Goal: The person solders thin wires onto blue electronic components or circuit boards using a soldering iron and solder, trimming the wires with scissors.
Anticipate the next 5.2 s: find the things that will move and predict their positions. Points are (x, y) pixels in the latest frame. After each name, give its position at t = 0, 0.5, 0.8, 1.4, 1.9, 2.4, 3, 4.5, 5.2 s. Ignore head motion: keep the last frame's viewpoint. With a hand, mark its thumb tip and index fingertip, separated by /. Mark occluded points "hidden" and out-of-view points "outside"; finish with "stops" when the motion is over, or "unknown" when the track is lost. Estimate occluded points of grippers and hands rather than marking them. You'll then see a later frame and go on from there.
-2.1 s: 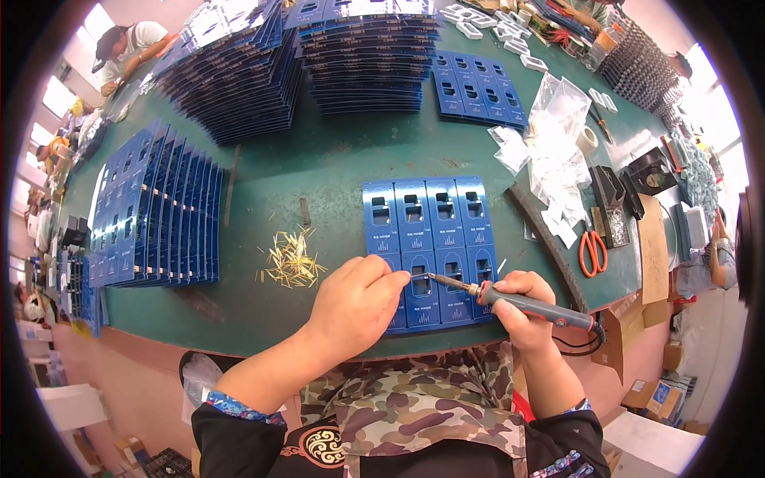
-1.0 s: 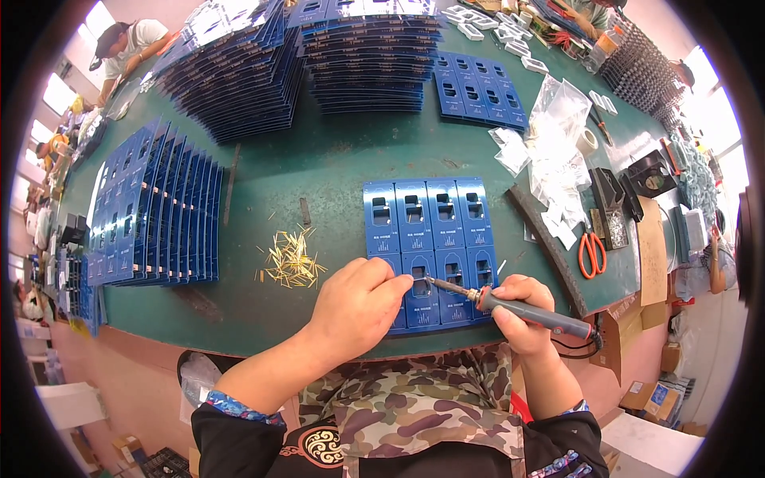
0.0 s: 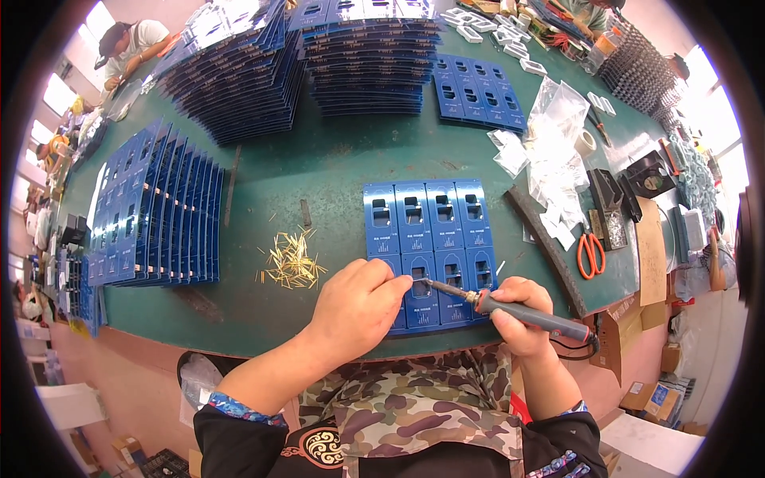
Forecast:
grey soldering iron: (516, 311) (516, 315) (513, 314) (523, 319) (520, 319) (521, 320) (520, 322) (495, 306) (496, 309)
thin solder wire: (417, 280) (418, 280) (419, 279) (424, 290) (425, 292) (426, 293) (426, 293) (388, 281) (390, 282)
right hand: (493, 316)/(497, 296) (491, 319)/(496, 301) (486, 318)/(493, 303) (500, 323)/(502, 308) (495, 327)/(499, 307) (498, 324)/(503, 309) (497, 325)/(501, 309) (460, 308)/(469, 292) (462, 313)/(470, 297)

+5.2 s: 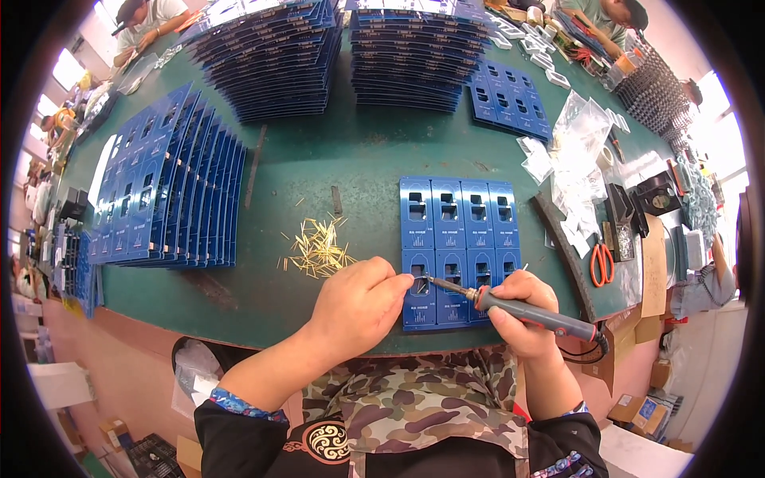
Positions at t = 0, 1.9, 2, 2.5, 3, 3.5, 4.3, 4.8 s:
grey soldering iron: (521, 310) (520, 319) (525, 317) (519, 321) (521, 322) (499, 328) (602, 251) (574, 258)
thin solder wire: (420, 277) (424, 291) (425, 290) (425, 292) (426, 292) (467, 335) (492, 226) (495, 221)
left hand: (400, 292)/(407, 280) (403, 307)/(415, 295) (403, 308)/(415, 295) (405, 309)/(417, 297) (406, 309)/(419, 297) (455, 346)/(465, 337) (475, 234)/(481, 226) (474, 232)/(483, 223)
right hand: (489, 311)/(497, 296) (490, 325)/(498, 308) (493, 324)/(503, 308) (487, 327)/(498, 309) (493, 327)/(501, 309) (472, 333)/(486, 308) (588, 248)/(592, 237) (553, 257)/(560, 248)

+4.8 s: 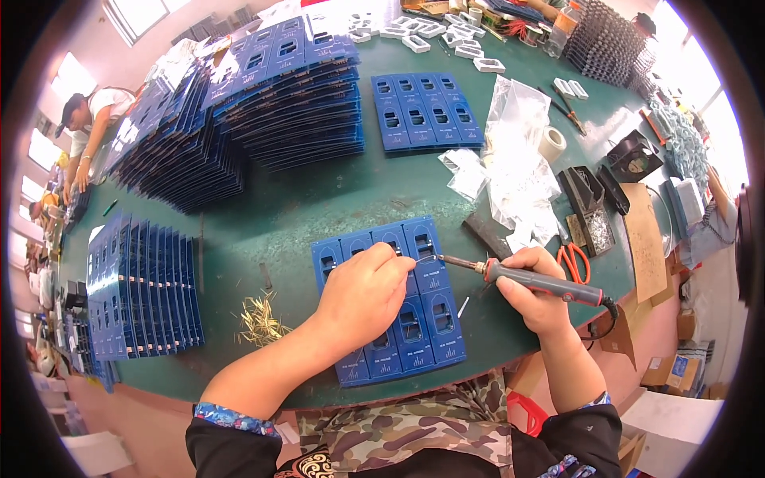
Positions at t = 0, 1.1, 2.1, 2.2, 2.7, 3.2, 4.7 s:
thin solder wire: (423, 259) (424, 263) (425, 262) (425, 262) (423, 244) stops
left hand: (402, 277)/(409, 265) (403, 280)/(409, 270) (406, 279)/(411, 269) (406, 278)/(410, 269) (404, 258)/(410, 249) stops
right hand: (499, 282)/(507, 269) (499, 283)/(506, 270) (498, 284)/(504, 272) (502, 281)/(507, 268) (493, 265)/(499, 253) stops

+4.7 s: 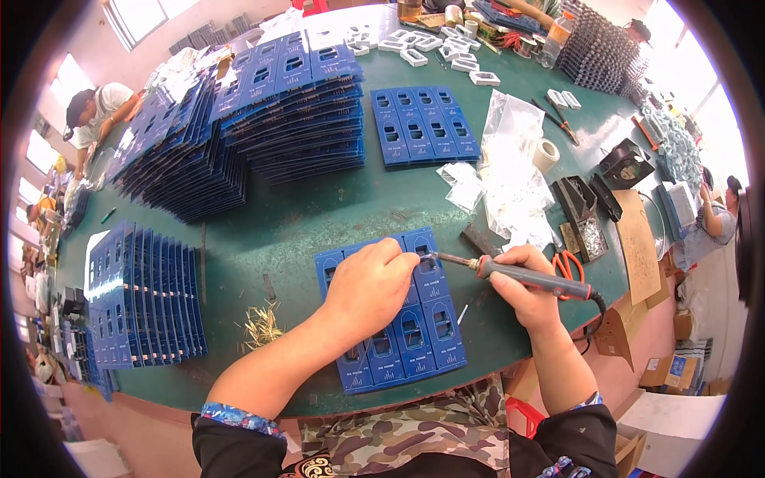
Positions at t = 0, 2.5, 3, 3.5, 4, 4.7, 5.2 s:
grey soldering iron: (518, 274) (489, 277) (497, 275) (494, 285) (499, 284) (496, 285) (474, 299)
thin solder wire: (423, 257) (398, 263) (400, 264) (404, 276) (405, 274) (407, 276) (425, 316)
left hand: (408, 271)/(412, 263) (384, 277)/(388, 268) (385, 282)/(389, 272) (389, 289)/(395, 280) (391, 290)/(395, 280) (391, 289)/(395, 280) (412, 330)/(403, 326)
right hand: (492, 277)/(496, 266) (462, 282)/(469, 268) (473, 282)/(479, 269) (470, 292)/(476, 278) (473, 291)/(479, 277) (473, 293)/(478, 279) (445, 308)/(446, 277)

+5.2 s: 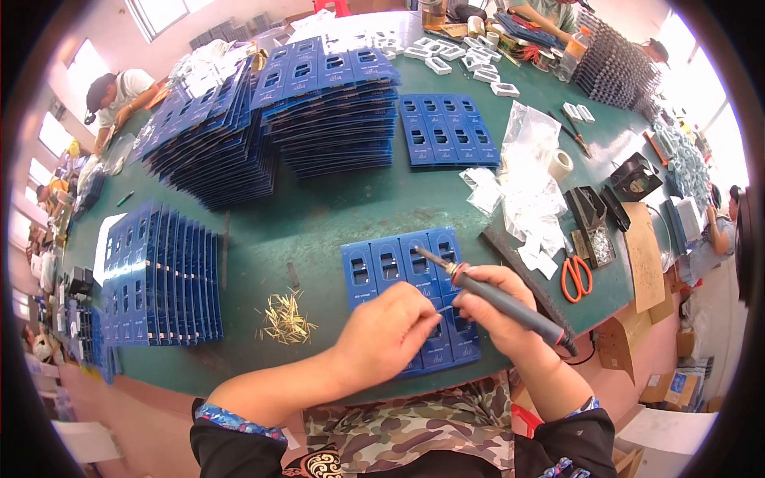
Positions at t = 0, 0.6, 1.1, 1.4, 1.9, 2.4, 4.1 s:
grey soldering iron: (493, 295) (494, 277) (483, 271) (482, 273) (484, 276) (481, 275) (487, 285)
thin solder wire: (446, 308) (388, 265) (393, 261) (394, 262) (394, 264) (395, 264) hidden
left hand: (433, 321)/(426, 317) (375, 284)/(377, 275) (378, 274)/(381, 265) stops
right hand: (465, 303)/(467, 273) (471, 286)/(468, 261) (460, 274)/(462, 264) (458, 274)/(461, 265) (462, 276)/(463, 268) (460, 277)/(462, 269) (465, 288)/(467, 277)

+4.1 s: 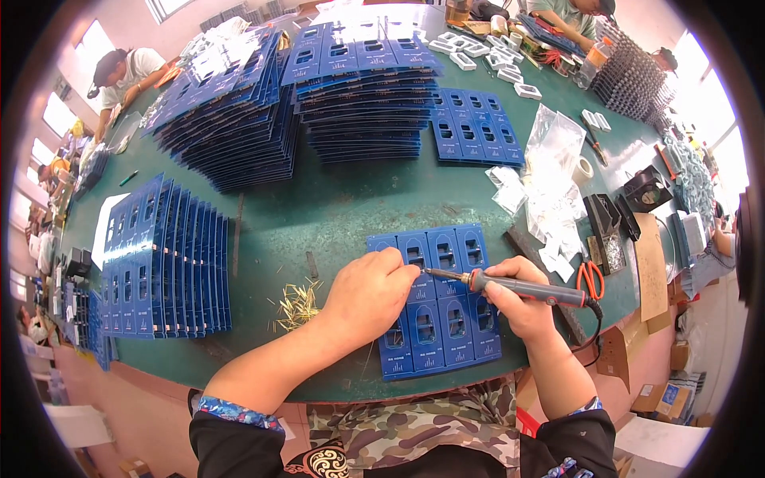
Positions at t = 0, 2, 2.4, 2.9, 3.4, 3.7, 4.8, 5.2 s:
grey soldering iron: (509, 284) (503, 288) (484, 273) (478, 273) stops
thin solder wire: hidden (397, 284) (388, 259) stops
right hand: (487, 286)/(489, 276) (467, 295)/(468, 268) (458, 275)/(460, 262) (452, 276)/(456, 265) stops

